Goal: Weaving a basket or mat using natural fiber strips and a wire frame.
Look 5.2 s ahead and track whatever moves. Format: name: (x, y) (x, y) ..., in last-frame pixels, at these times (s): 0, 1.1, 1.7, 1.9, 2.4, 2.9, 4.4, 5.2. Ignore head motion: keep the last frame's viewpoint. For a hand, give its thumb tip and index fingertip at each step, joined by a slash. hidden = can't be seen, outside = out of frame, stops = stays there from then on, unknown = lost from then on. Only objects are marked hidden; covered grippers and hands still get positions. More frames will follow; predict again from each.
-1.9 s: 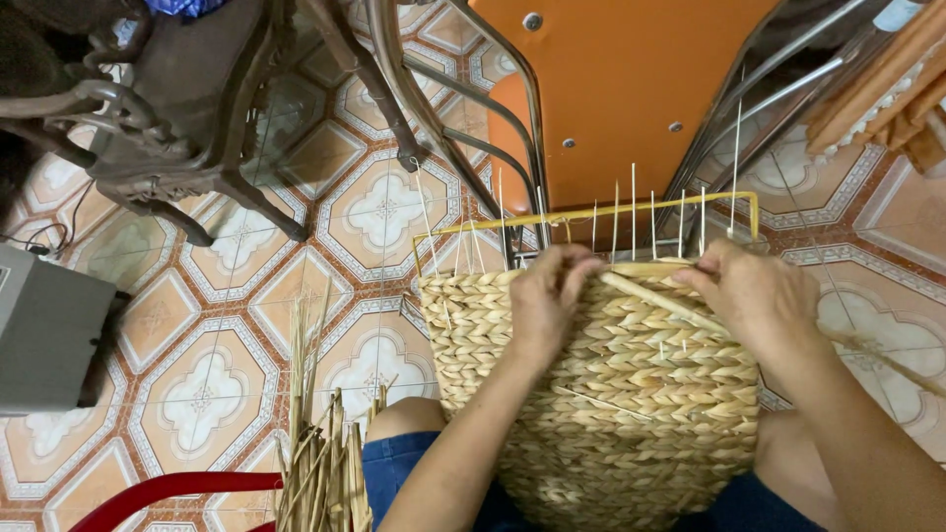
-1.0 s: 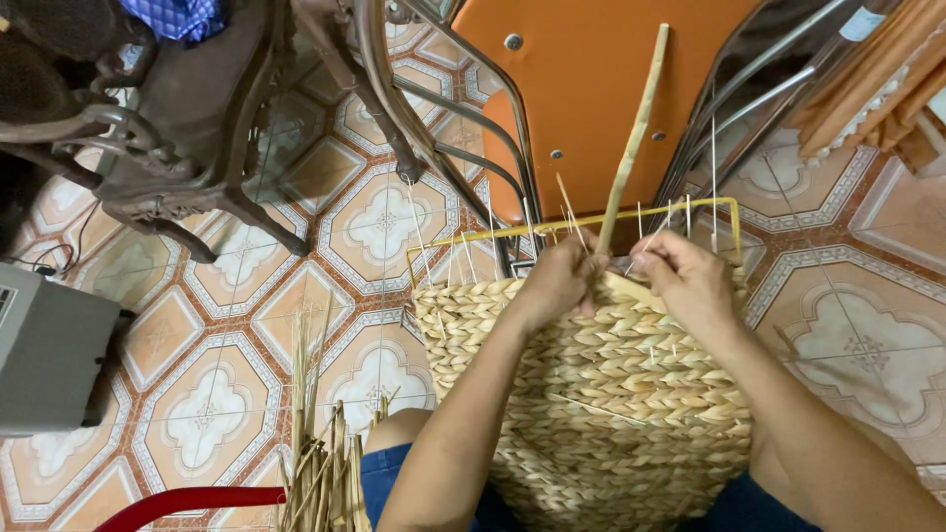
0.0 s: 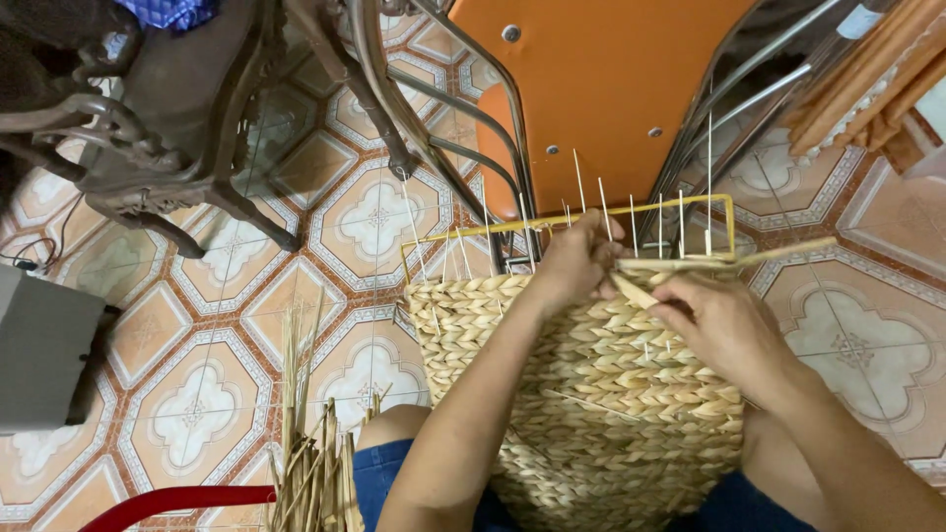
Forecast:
woven fiber panel on yellow wire frame: (582, 365) (575, 369) (576, 365) (575, 368) (573, 370) (573, 369) (563, 376) (567, 369)
short dried fiber strip: (724, 263) (670, 306) (682, 296) (796, 248) (684, 182) (711, 297) (727, 343) (773, 273)
long dried fiber strip: (643, 299) (682, 263) (782, 269) (870, 274) (817, 359) (705, 265) (782, 209) (736, 323)
left hand: (609, 248)/(618, 236) (641, 269)/(641, 268) (634, 258)/(641, 236) (668, 271)/(657, 265) (638, 254)/(639, 258) (650, 260)/(655, 261) (656, 255)/(652, 262) (657, 247)/(657, 240)
right hand: (654, 317)/(666, 306) (687, 272)/(706, 251) (682, 311)/(687, 301) (693, 273)/(694, 258) (661, 262)/(656, 257) (710, 280)/(737, 284) (680, 268)/(678, 261) (728, 287)/(750, 251)

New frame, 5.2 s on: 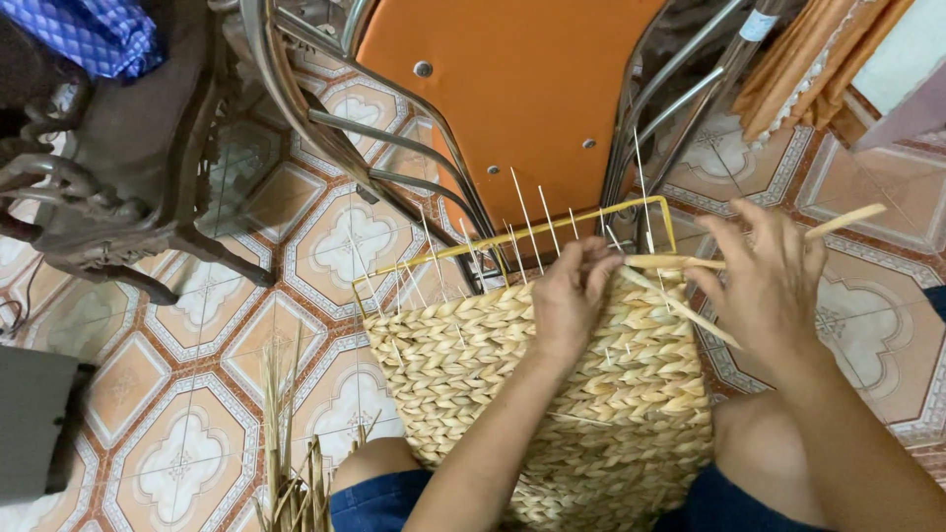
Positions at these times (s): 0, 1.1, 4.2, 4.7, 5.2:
short dried fiber strip: (724, 263) (709, 220) hidden (667, 249) (684, 250)
long dried fiber strip: (692, 316) (789, 331) hidden (648, 276) (741, 324)
pale dried fiber piece: hidden hidden (227, 329) (697, 288) hidden
left hand: (611, 249)/(610, 241) (630, 253)/(628, 254) (214, 350)/(242, 339) (638, 320)/(638, 304) (629, 253)/(620, 253)
right hand: (688, 280)/(704, 242) (664, 249)/(659, 224) unknown

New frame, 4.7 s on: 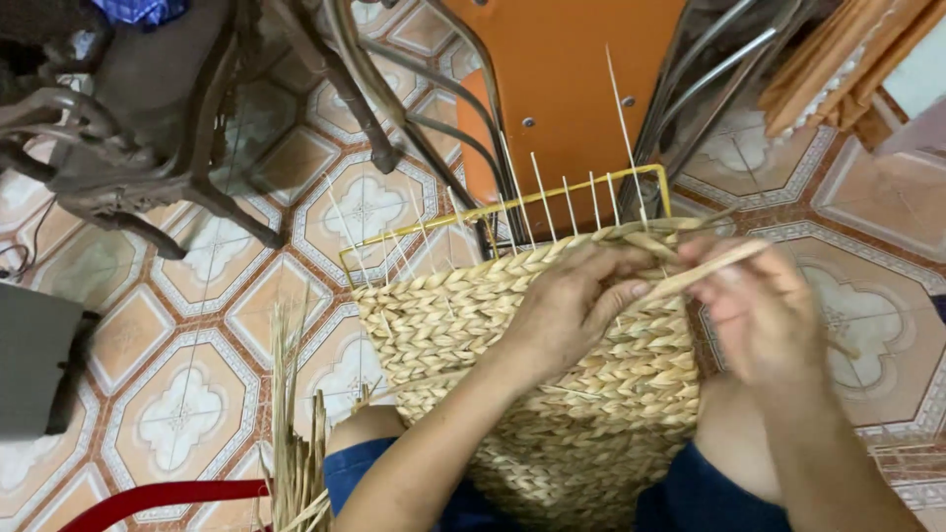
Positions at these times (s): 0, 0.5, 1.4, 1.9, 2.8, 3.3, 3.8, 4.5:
woven fiber panel on yellow wire frame: (535, 347) (533, 361) (523, 353) stops
short dried fiber strip: (680, 225) (695, 235) (670, 278) (678, 240) (666, 248) (724, 187) (601, 161) (628, 171)
long dried fiber strip: (658, 251) (746, 311) (810, 247) (776, 267) (728, 295) (731, 292) (665, 231) (654, 233)
left hand: (645, 295)/(646, 280) (638, 235)/(630, 235) (642, 243)/(632, 240) (635, 228)/(642, 227) (640, 231)/(630, 233) (678, 241)/(659, 213) (643, 209)/(638, 210) (642, 223)/(628, 214)
right hand: (727, 266)/(716, 269) outside/(929, 139) (640, 246)/(647, 241) (682, 254)/(685, 234) (649, 208)/(631, 207) (744, 170)/(746, 149) (667, 239)/(662, 229) (655, 227)/(643, 221)

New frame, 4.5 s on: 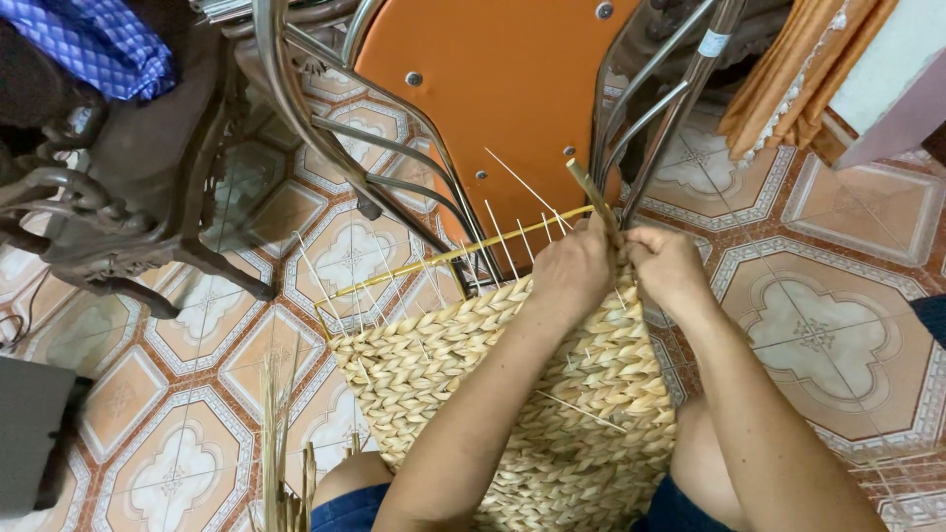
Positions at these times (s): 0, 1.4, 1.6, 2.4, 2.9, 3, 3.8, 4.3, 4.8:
woven fiber panel on yellow wire frame: (506, 381) (527, 384) (528, 384) (516, 372) (515, 373) (517, 371) (517, 377) (515, 376) (521, 366)
short dried fiber strip: (596, 199) (615, 264) (596, 281) (581, 187) (535, 259) (525, 259) hidden hidden (462, 266)
long dried fiber strip: (628, 254) (704, 231) (711, 230) (574, 383) (595, 398) (587, 397) (488, 423) (480, 177) (388, 256)
left hand: (613, 247)/(600, 239) (648, 304)/(643, 287) (613, 344)/(631, 333) (599, 250)/(601, 250) (598, 263)/(574, 243) (579, 261)/(563, 260) (588, 262)/(582, 267) (585, 237)/(578, 235) (555, 263)/(534, 267)
right hand: (629, 249)/(618, 243) (652, 253)/(649, 239) (654, 258)/(651, 240) (622, 239)/(614, 229) (612, 243)/(594, 241) (609, 247)/(595, 243) (595, 267)/(586, 248) (605, 238)/(601, 235) (593, 248)/(585, 241)

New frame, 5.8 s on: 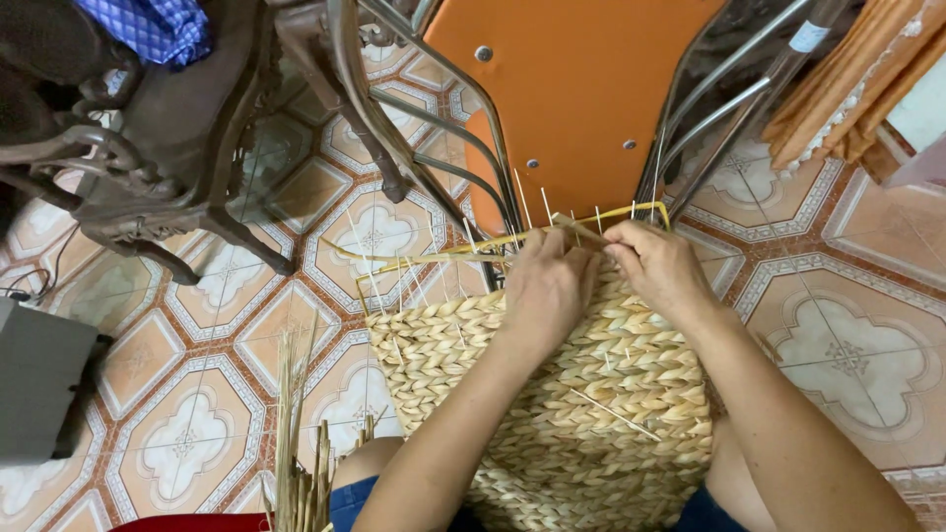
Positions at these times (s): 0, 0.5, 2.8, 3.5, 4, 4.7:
woven fiber panel on yellow wire frame: (541, 366) (546, 367) (581, 381) (561, 388) (560, 382) (550, 368)
long dried fiber strip: (443, 257) (430, 275) (602, 417) (592, 415) (590, 408) (586, 397)
long pale fiber strip: hidden hidden hidden (351, 412) (225, 313) (456, 342)
left hand: (594, 259)/(585, 254) (589, 256)/(585, 244) (238, 370)/(246, 372) (360, 411)/(354, 415) (229, 324)/(235, 313) (611, 257)/(609, 253)
right hand: (608, 247)/(605, 249) (609, 252)/(599, 252) (661, 245)/(660, 248) (640, 254)/(639, 248) (633, 250)/(633, 243) (646, 262)/(647, 255)

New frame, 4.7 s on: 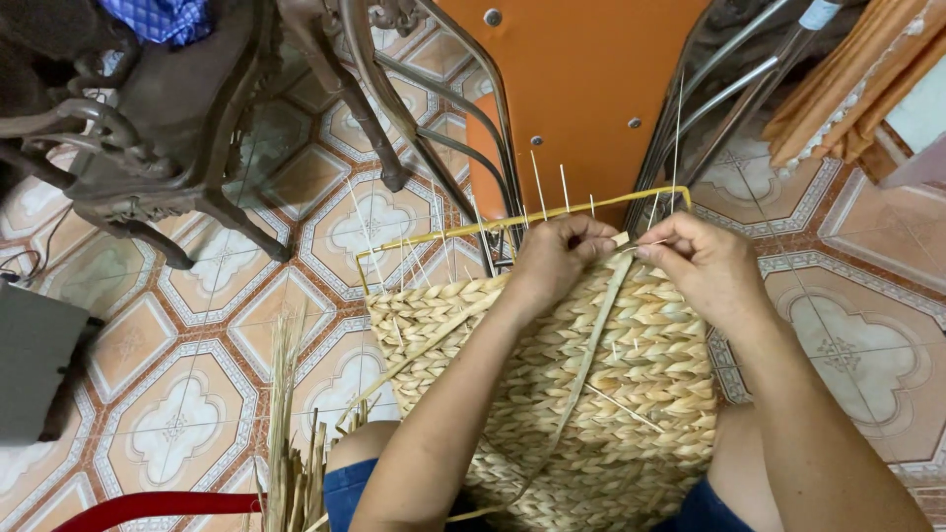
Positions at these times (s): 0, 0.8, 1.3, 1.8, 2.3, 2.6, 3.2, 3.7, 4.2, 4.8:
long dried fiber strip: (579, 384) (564, 405) (448, 276) (455, 232) (441, 338) (412, 303) (360, 158) (388, 329) (536, 263) (616, 103)
long pale fiber strip: (451, 325) (443, 345) (408, 366) (422, 389) (448, 350) (443, 350) (433, 351) (421, 299) (367, 371) hidden
left hand: (610, 244)/(608, 242) (610, 329)/(600, 248) (572, 249)/(557, 238) (588, 253)/(579, 256) (554, 277)/(559, 259) (546, 266)/(546, 243) (565, 241)/(563, 244) (516, 278)/(527, 255) (524, 274)/(523, 256) (559, 266)/(557, 266)
right hand: (645, 252)/(645, 245) (615, 225)/(624, 227) (592, 248)/(597, 247) (607, 249)/(593, 250) (609, 240)/(609, 224) (570, 269)/(569, 249) (586, 244)/(583, 238) (564, 252)/(557, 250) (554, 258)/(550, 244) (575, 248)/(570, 237)

